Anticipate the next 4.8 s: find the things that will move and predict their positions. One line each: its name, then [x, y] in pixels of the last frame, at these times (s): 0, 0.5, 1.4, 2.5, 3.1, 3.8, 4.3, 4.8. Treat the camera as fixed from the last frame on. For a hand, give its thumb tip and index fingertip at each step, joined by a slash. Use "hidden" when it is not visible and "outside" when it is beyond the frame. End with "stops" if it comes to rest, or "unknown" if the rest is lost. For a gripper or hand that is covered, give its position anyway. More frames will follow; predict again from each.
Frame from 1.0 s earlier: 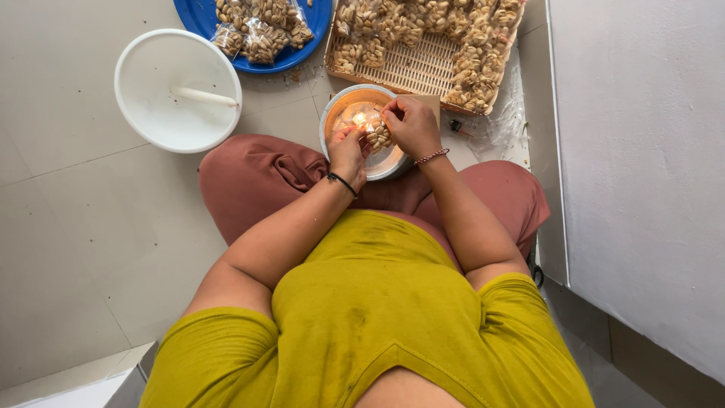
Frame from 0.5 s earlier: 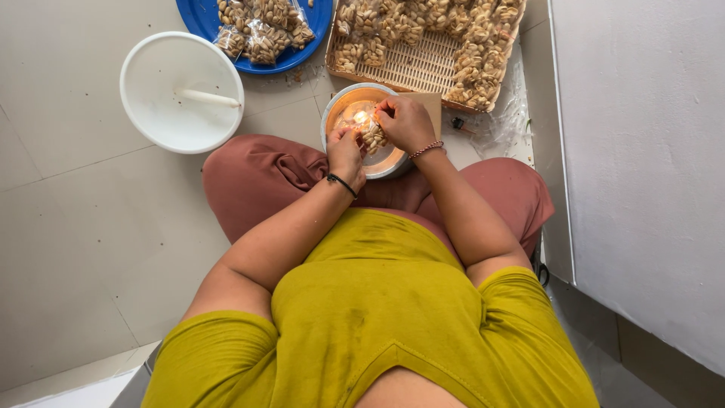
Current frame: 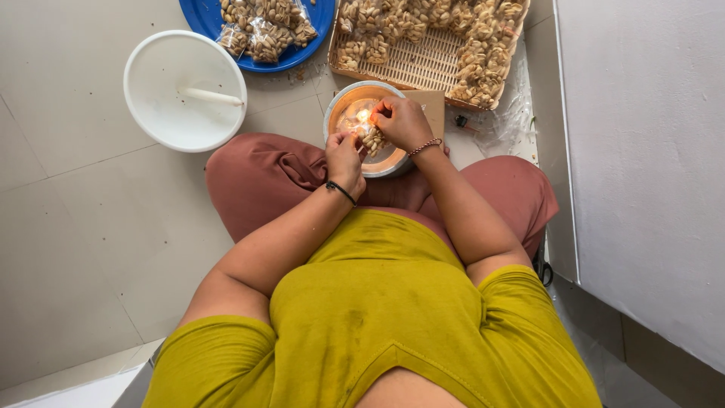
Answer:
small clear packet of peanuts: [370, 137] [369, 138] [376, 132] [374, 166] [385, 165] [405, 134] [415, 135] [313, 66]
left hand: [355, 135]/[351, 135] [355, 137]/[351, 138] [361, 125]/[358, 126] [358, 156]/[355, 157] [374, 152]/[373, 149] [405, 142]/[396, 120] [412, 144]/[405, 130] [312, 68]/[302, 62]
right hand: [375, 117]/[375, 116] [371, 120]/[382, 109] [386, 112]/[396, 108] [390, 146]/[387, 140] [387, 179]/[393, 149] [414, 155]/[427, 125] [416, 150]/[424, 139] [468, 123]/[479, 110]

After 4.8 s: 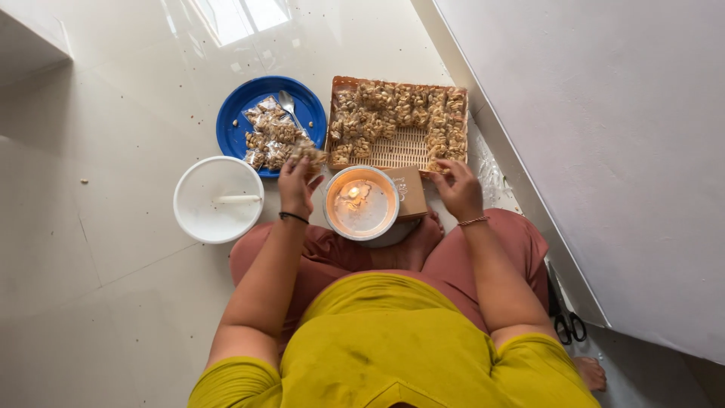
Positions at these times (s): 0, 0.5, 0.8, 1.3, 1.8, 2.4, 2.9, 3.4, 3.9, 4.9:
small clear packet of peanuts: [308, 158] [252, 137] [237, 134] stops
small clear packet of peanuts: hidden hidden hidden hidden [419, 115] [391, 194] [386, 211] [382, 224] [378, 225] [391, 216]
left hand: [307, 157]/[299, 155] [264, 127]/[244, 139] [294, 186]/[303, 184] [291, 190]/[299, 189] [289, 190]/[291, 187] [399, 201]/[396, 176] [378, 198]/[389, 195] [381, 211]/[380, 210] [376, 203]/[379, 199] [379, 195]/[385, 186]
right hand: [431, 173]/[436, 162] [442, 178]/[442, 174] [432, 157]/[430, 153] [409, 118]/[404, 110] [419, 111]/[422, 114] [399, 200]/[397, 186] [401, 202]/[404, 206] [393, 215]/[396, 216] [384, 210]/[386, 204] [397, 194]/[393, 183]

